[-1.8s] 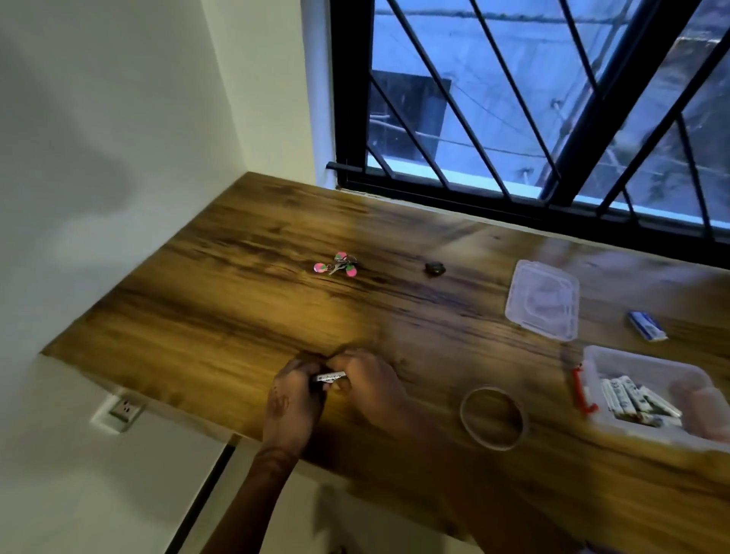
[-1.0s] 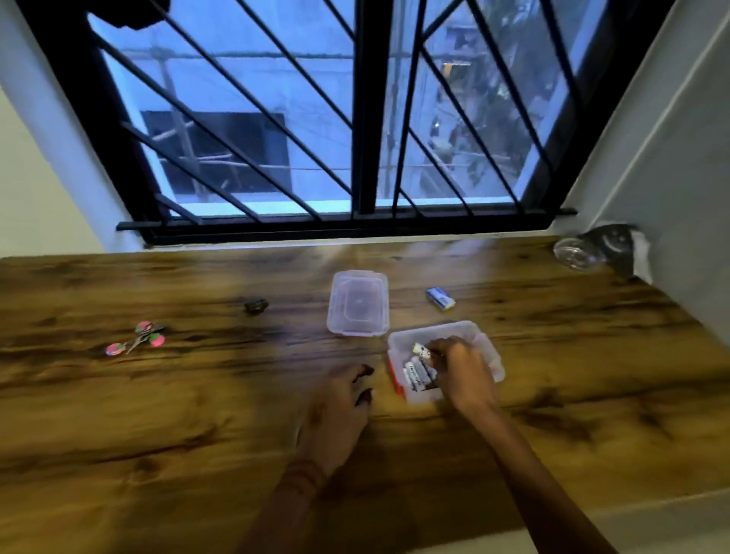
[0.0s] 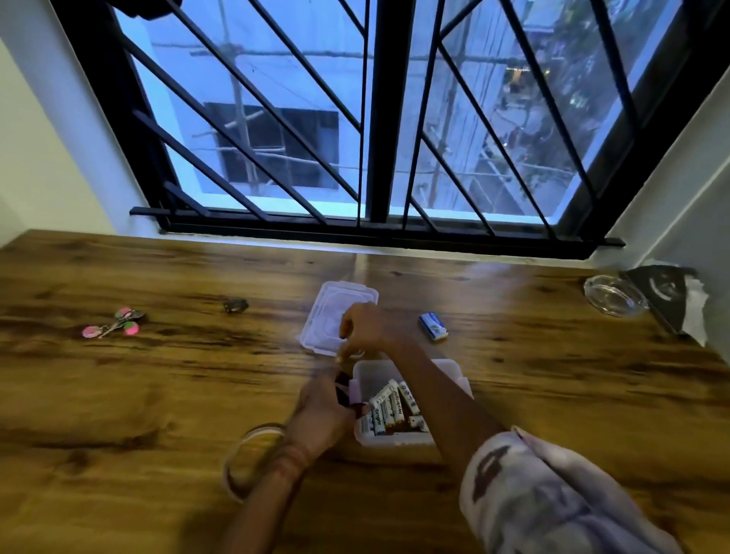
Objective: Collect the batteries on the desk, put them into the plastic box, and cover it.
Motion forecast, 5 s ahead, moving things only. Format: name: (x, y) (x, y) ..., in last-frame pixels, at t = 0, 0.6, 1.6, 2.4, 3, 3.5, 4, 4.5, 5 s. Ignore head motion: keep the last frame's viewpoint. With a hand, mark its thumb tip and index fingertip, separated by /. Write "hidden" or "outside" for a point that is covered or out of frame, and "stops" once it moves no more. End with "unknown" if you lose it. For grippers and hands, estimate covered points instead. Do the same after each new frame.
clear plastic box with red latches: (405, 403) (409, 405) (415, 418) (411, 415) (412, 415) (411, 411) (532, 386) outside outside
clear plastic lid: (336, 318) (370, 298) (414, 386) (408, 391) (410, 394) (411, 393) (535, 373) outside outside
left hand: (369, 401)/(359, 382) (365, 403)/(355, 382) (376, 405)/(359, 387) (373, 406)/(358, 403) (365, 401)/(351, 374) (369, 404)/(366, 400) (486, 364)/(482, 349) (689, 373)/(679, 357) (728, 378)/(716, 363)
right hand: (338, 362)/(347, 342) (375, 314)/(379, 308) (456, 401)/(478, 381) (457, 399)/(465, 393) (465, 399)/(462, 390) (466, 400)/(459, 397) (589, 410)/(590, 433) outside outside

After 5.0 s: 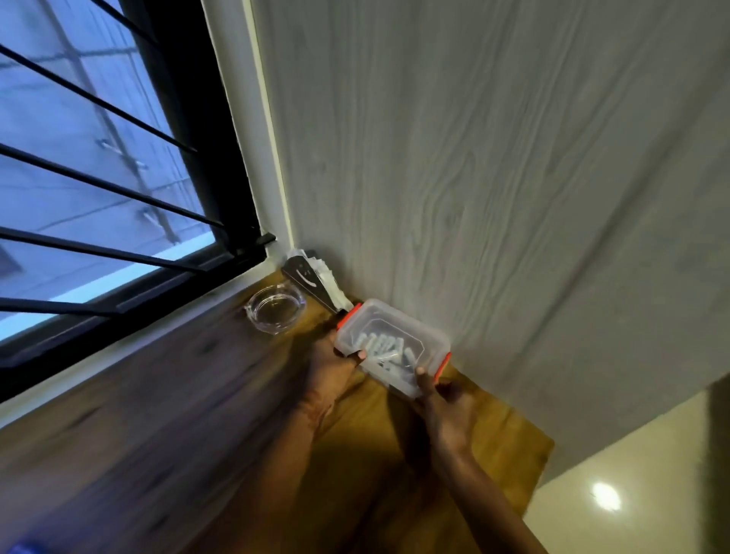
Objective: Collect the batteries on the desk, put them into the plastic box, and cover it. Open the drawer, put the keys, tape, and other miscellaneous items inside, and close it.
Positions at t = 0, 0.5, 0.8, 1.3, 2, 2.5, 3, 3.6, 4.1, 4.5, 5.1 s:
left hand: (365, 352)/(357, 337) (361, 341)/(353, 328) (357, 359)/(345, 356) (251, 527)/(258, 498) unknown
right hand: (413, 365)/(413, 376) (411, 361)/(420, 370) (401, 371)/(429, 367) (284, 534)/(324, 484) unknown

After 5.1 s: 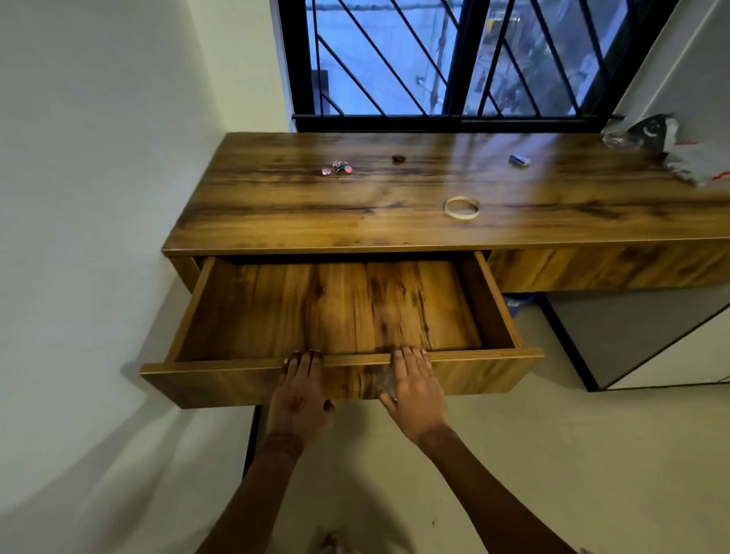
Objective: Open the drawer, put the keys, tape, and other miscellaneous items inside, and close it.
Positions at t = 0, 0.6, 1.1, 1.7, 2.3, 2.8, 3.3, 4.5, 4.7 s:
wooden drawer: (342, 326) (347, 349) (347, 358) (354, 338) stops
keys with pink charms: (338, 169) (338, 169) (338, 169) (338, 169) (338, 169) (346, 171) (349, 183) (392, 352) (396, 350)
thin roll of tape: (462, 208) (462, 208) (462, 208) (462, 208) (448, 197) (434, 178) (425, 185) (429, 344) (430, 339)
left hand: (325, 419)/(311, 367) (325, 503)/(312, 440) (340, 482)/(317, 462) (360, 260)/(338, 236) (355, 193)/(338, 180) (338, 173)/(341, 167) (350, 187)/(349, 180) (380, 348)/(381, 334) (390, 319)/(392, 313)
right hand: (380, 395)/(400, 357) (385, 466)/(409, 426) (388, 456)/(403, 453) (428, 242)/(445, 233) (441, 209)/(442, 207) (430, 187)/(427, 189) (421, 204)/(419, 197) (435, 358)/(424, 348) (436, 332)/(434, 320)

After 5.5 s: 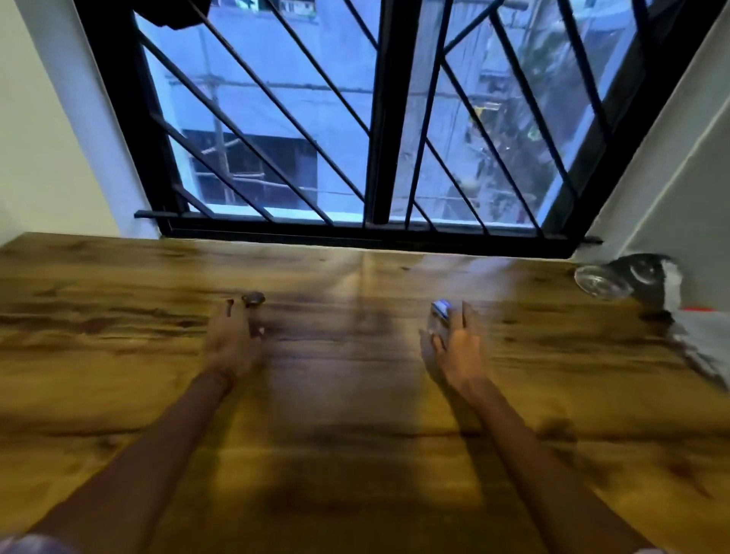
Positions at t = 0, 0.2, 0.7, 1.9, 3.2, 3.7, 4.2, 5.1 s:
small dark object: (253, 298) (253, 298) (262, 305) outside hidden hidden hidden hidden
blue and white eraser: (441, 310) (441, 310) (435, 307) outside outside outside outside hidden
left hand: (258, 332)/(246, 310) (263, 314)/(255, 292) (257, 316)/(262, 300) outside outside unknown
right hand: (434, 331)/(450, 307) (433, 311)/(442, 293) (439, 313)/(437, 301) outside outside unknown

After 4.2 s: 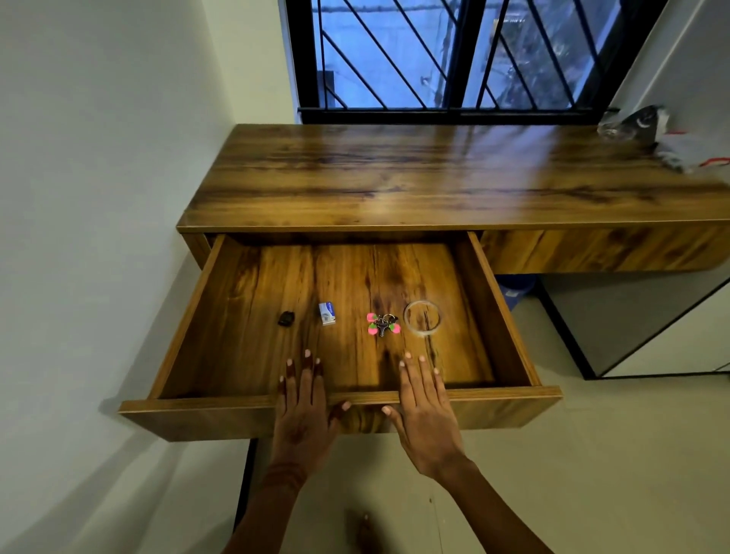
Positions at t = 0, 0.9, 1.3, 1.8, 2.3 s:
wooden drawer: (344, 337) (342, 290) (340, 279) stops
left hand: (344, 389)/(314, 380) (343, 265)/(323, 269) (343, 243)/(322, 229) (342, 260)/(326, 221) (339, 260)/(329, 220)
right hand: (386, 399)/(406, 370) (376, 275)/(391, 254) (376, 250)/(389, 230) (376, 245)/(384, 219) (375, 231)/(380, 218)

